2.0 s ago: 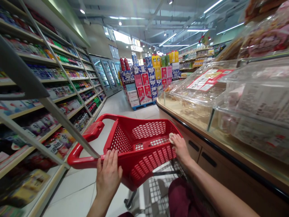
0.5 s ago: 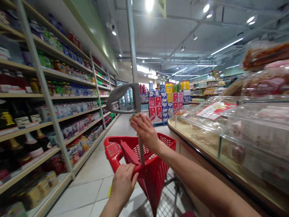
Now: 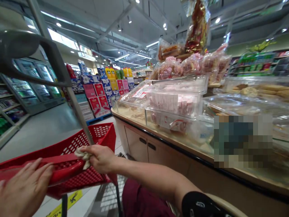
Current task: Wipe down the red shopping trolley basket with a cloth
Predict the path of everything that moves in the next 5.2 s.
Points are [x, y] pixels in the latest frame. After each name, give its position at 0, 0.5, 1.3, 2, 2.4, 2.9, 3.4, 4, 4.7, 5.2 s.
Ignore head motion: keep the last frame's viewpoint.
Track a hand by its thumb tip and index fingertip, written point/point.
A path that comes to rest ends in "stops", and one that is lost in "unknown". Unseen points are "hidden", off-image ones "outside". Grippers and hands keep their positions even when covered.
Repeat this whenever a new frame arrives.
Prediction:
red shopping trolley: [68, 160] [85, 167] [81, 171] [81, 172] [80, 172] [76, 175] [77, 175] [74, 176] [78, 171] [78, 169]
small white cloth: [83, 157] [99, 145] [91, 147] [70, 164] [56, 171] [45, 177] [45, 178] [85, 152] [93, 150] [96, 147]
right hand: [87, 160]/[73, 154] [89, 156]/[84, 152] [98, 150]/[87, 143] [103, 142]/[102, 130] [104, 145]/[100, 133] [103, 148]/[100, 134] [103, 150]/[100, 135] [98, 150]/[91, 148] [105, 146]/[96, 147] [104, 145]/[100, 136]

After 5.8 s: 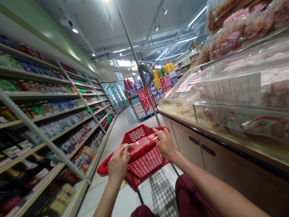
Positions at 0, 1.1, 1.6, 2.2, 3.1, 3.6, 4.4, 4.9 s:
small white cloth: [127, 148] [150, 140] [150, 138] [127, 148] [124, 152] [134, 146] [132, 148] [131, 151]
left hand: [132, 147]/[133, 144] [145, 146]/[146, 140] [146, 143]/[147, 138] [132, 148]/[133, 143] [127, 156]/[128, 148] [132, 150]/[133, 143] [131, 151]/[131, 145] [128, 153]/[132, 150]
right hand: [155, 139]/[153, 130] [154, 140]/[151, 131] [156, 139]/[152, 131] [155, 135]/[151, 130] [152, 136]/[148, 134] [150, 139]/[146, 137] [152, 138]/[149, 135] [145, 139]/[141, 138]

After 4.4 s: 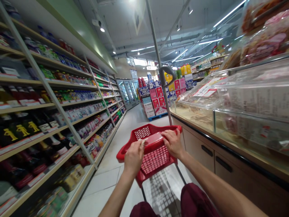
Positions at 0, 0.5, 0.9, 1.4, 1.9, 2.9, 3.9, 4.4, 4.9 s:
red shopping trolley: [150, 153] [147, 150] [144, 150] [146, 154] [147, 154] [152, 153] [154, 151] [155, 151] [150, 151]
small white cloth: [144, 143] [143, 146] [157, 143] [152, 150] [154, 151] [140, 163] [140, 163] [132, 166] [163, 147]
left hand: [143, 146]/[143, 140] [141, 147]/[144, 145] [155, 149]/[157, 142] [156, 151]/[157, 144] [153, 156]/[155, 148] [134, 168]/[135, 161] [139, 164]/[139, 157] [135, 166]/[135, 159] unknown
right hand: [164, 137]/[161, 134] [157, 137]/[153, 135] [171, 137]/[166, 137] [180, 131]/[177, 132] [172, 138]/[170, 138] [168, 145]/[166, 145] [170, 144]/[168, 144] [171, 143]/[169, 145] [162, 151]/[162, 138]

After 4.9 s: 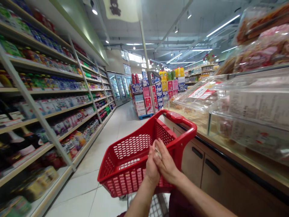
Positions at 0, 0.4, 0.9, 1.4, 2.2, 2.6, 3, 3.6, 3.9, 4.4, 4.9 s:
small white cloth: [158, 151] [188, 126] [183, 126] [169, 139] [184, 132] [179, 158] [180, 150] [181, 133] [177, 141] [176, 132] [184, 126]
right hand: [155, 156]/[157, 141] [185, 134]/[179, 126] [182, 134]/[178, 125] [175, 139]/[171, 137] [187, 141]/[183, 132] [186, 160]/[179, 155] [189, 157]/[180, 150] [183, 141]/[176, 138] [180, 143]/[173, 143] [178, 137]/[173, 136] [183, 135]/[176, 130]

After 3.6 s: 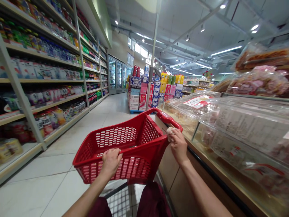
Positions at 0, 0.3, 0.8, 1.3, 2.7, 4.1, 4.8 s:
red shopping trolley: [125, 148] [126, 148] [126, 149] [129, 147] [131, 148] [134, 148] [135, 148]
small white cloth: [170, 133] [164, 139] [165, 131] [174, 127] [145, 138] [144, 144] [178, 131]
left hand: [120, 153]/[121, 154] [120, 154]/[120, 155] [120, 154]/[120, 154] [122, 154]/[123, 155] [122, 154]/[123, 154] [124, 157]/[127, 148] [129, 165]/[133, 150]
right hand: [170, 140]/[164, 136] [166, 141]/[161, 140] [166, 136]/[162, 134] [170, 135]/[166, 129] [147, 147]/[143, 140] [148, 147]/[144, 142] [176, 138]/[172, 132]

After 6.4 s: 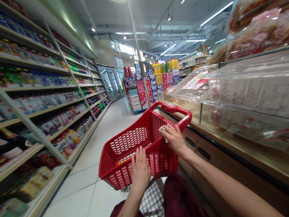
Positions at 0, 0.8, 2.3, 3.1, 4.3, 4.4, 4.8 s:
red shopping trolley: [142, 148] [147, 143] [145, 146] [146, 147] [141, 148] stops
small white cloth: [163, 131] [150, 140] [136, 157] [157, 155] [178, 143] [181, 124] [177, 115]
left hand: [145, 165]/[144, 149] [132, 172]/[129, 158] [123, 176]/[119, 161] [142, 165]/[142, 150] [144, 165]/[146, 147] stops
right hand: [165, 136]/[159, 132] [151, 151]/[144, 146] [141, 170]/[134, 165] [161, 159]/[155, 155] [185, 147]/[177, 138] [186, 137]/[181, 127] [179, 127]/[173, 121]

